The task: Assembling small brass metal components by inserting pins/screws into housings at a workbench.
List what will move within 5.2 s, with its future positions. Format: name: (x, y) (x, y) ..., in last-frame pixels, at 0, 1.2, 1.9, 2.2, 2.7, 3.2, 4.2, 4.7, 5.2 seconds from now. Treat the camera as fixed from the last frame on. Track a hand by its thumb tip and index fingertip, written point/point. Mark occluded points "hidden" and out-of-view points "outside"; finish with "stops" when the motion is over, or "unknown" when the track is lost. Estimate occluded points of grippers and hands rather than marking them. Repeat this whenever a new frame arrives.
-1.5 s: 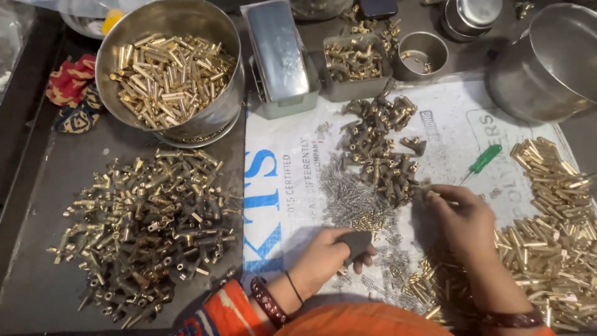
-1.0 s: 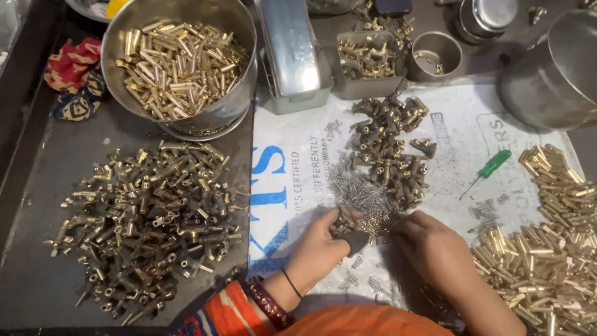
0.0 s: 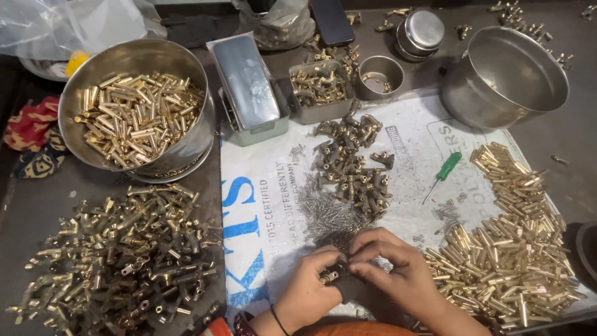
handful of brass housings: (334, 272) (339, 262) (336, 268) (332, 281) (312, 264) (316, 269) (318, 277) (327, 272) (318, 254)
left hand: (357, 283)/(349, 271) (344, 277)/(352, 266) (349, 283)/(346, 271) (350, 283)/(353, 278) (314, 234)/(328, 251) (314, 236)/(326, 254) (326, 255)/(339, 260) (343, 275)/(350, 263) (333, 261)/(338, 245)
right hand: (355, 271)/(356, 264) (384, 244)/(380, 236) (360, 257)/(353, 248) (352, 272)/(349, 259) (352, 257)/(352, 248) (354, 260)/(355, 249) (392, 212)/(392, 195) (387, 225)/(383, 211) (380, 242)/(378, 232)

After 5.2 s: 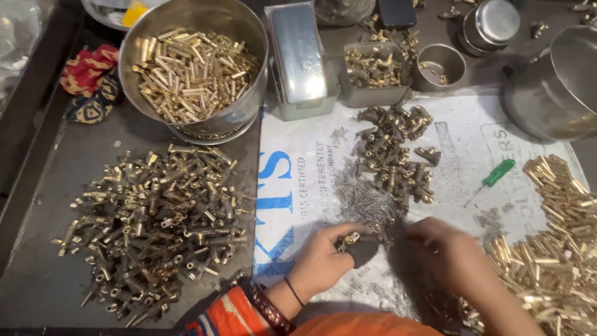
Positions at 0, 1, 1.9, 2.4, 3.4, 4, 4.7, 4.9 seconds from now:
handful of brass housings: (347, 242) (365, 246) (346, 268) (344, 250) (337, 243) (343, 251) (359, 245) (358, 250)
left hand: (362, 251)/(370, 236) (377, 260)/(389, 241) (359, 244)/(372, 241) (357, 240)/(365, 226) (329, 205)/(361, 216) (340, 216)/(369, 229) (371, 259)/(377, 242) (374, 266)/(377, 250)
right hand: (413, 241)/(411, 231) (419, 238)/(419, 223) (436, 226)/(428, 219) (513, 229)/(522, 220) (501, 241)/(508, 238) (499, 240)/(504, 236) (501, 228)/(500, 218) (420, 247)/(413, 233)

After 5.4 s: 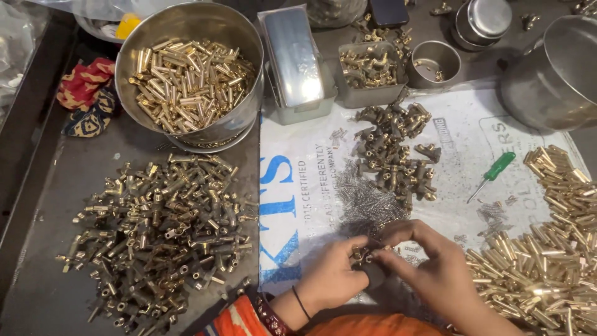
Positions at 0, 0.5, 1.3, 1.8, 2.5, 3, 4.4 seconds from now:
handful of brass housings: (362, 257) (356, 281) (348, 250) (347, 256) (347, 257) (347, 263) (237, 213)
left hand: (378, 272)/(380, 260) (377, 276)/(387, 265) (352, 220)/(364, 239) (353, 226)/(363, 240) (347, 219)/(364, 234) (354, 228)/(360, 237) (233, 191)/(253, 183)
right hand: (382, 258)/(390, 245) (383, 267)/(383, 253) (413, 248)/(408, 232) (392, 249)/(398, 239) (378, 257)/(376, 245) (372, 254)/(376, 244) (428, 192)/(432, 171)

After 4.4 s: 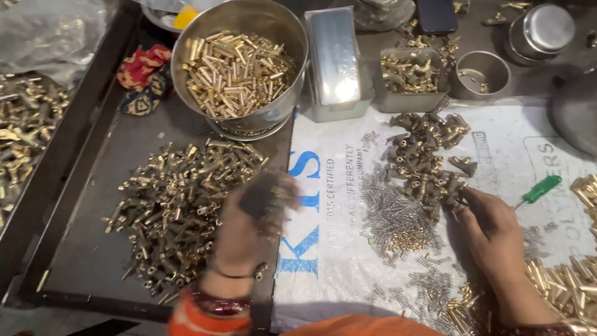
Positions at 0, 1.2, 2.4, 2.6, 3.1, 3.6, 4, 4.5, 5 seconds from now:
small handful of brass housings: hidden (383, 261) (378, 297) (407, 276) (414, 272) (407, 264) (416, 275) (420, 271) (404, 282)
left hand: (270, 186)/(289, 181) (391, 261)/(401, 256) (367, 308)/(378, 292) (404, 291)/(415, 278) (413, 287)/(420, 274) (400, 279)/(429, 271) (419, 294)/(437, 281) (416, 292)/(428, 279) (417, 272)/(419, 283)
right hand: (464, 213)/(470, 191) (470, 218)/(478, 207) (487, 256)/(479, 238) (484, 252)/(482, 240) (433, 275)/(432, 266) (548, 282)/(553, 272) (530, 265)/(531, 249) (445, 265)/(437, 256) (431, 285)/(427, 269)

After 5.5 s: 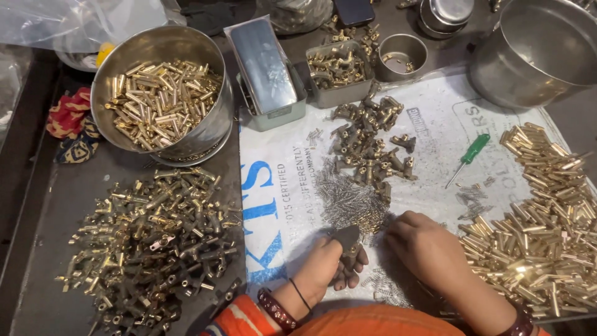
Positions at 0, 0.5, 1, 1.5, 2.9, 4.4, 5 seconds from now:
small handful of brass housings: (348, 259) (349, 252) (352, 263) (355, 270) (361, 254) (353, 270) (351, 266)
loose bunch of small steel springs: (401, 269) (401, 269) (401, 269) (401, 269) (401, 269) (401, 269) (400, 206)
left hand: (350, 235)/(361, 261) (346, 228)/(358, 246) (353, 240)/(364, 254) (364, 251)/(373, 264) (363, 268)/(377, 258) (365, 249)/(371, 267) (357, 244)/(368, 259)
right hand: (390, 240)/(390, 231) (383, 248)/(379, 239) (369, 257)/(373, 247) (395, 204)/(393, 191) (511, 189)/(523, 184) (414, 219)/(410, 214) (412, 208)/(398, 202)

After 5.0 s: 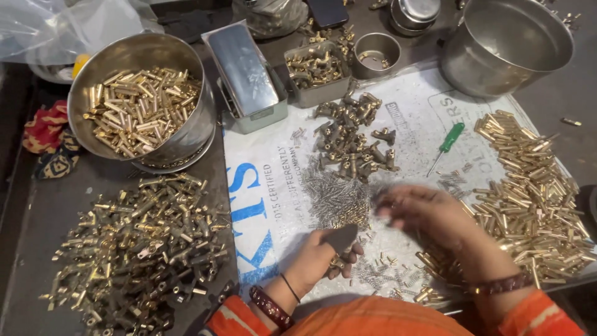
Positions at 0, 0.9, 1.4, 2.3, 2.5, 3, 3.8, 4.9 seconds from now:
small handful of brass housings: (341, 259) (310, 227) (310, 225) (253, 290) hidden hidden hidden (346, 260)
loose bunch of small steel springs: (384, 198) (382, 171) (404, 179) stops
left hand: (346, 238)/(357, 253) (302, 204)/(322, 222) (307, 205)/(323, 221) (249, 283)/(266, 287) (272, 315)/(272, 317) (332, 304)/(320, 306) (338, 300)/(329, 303) (347, 231)/(358, 247)
right hand: (397, 200)/(384, 195) (401, 172)/(395, 162) (357, 246)/(351, 233) (396, 229)/(392, 217) (389, 233)/(384, 225) (332, 261)/(332, 251) (330, 264)/(322, 248) (360, 262)/(362, 248)

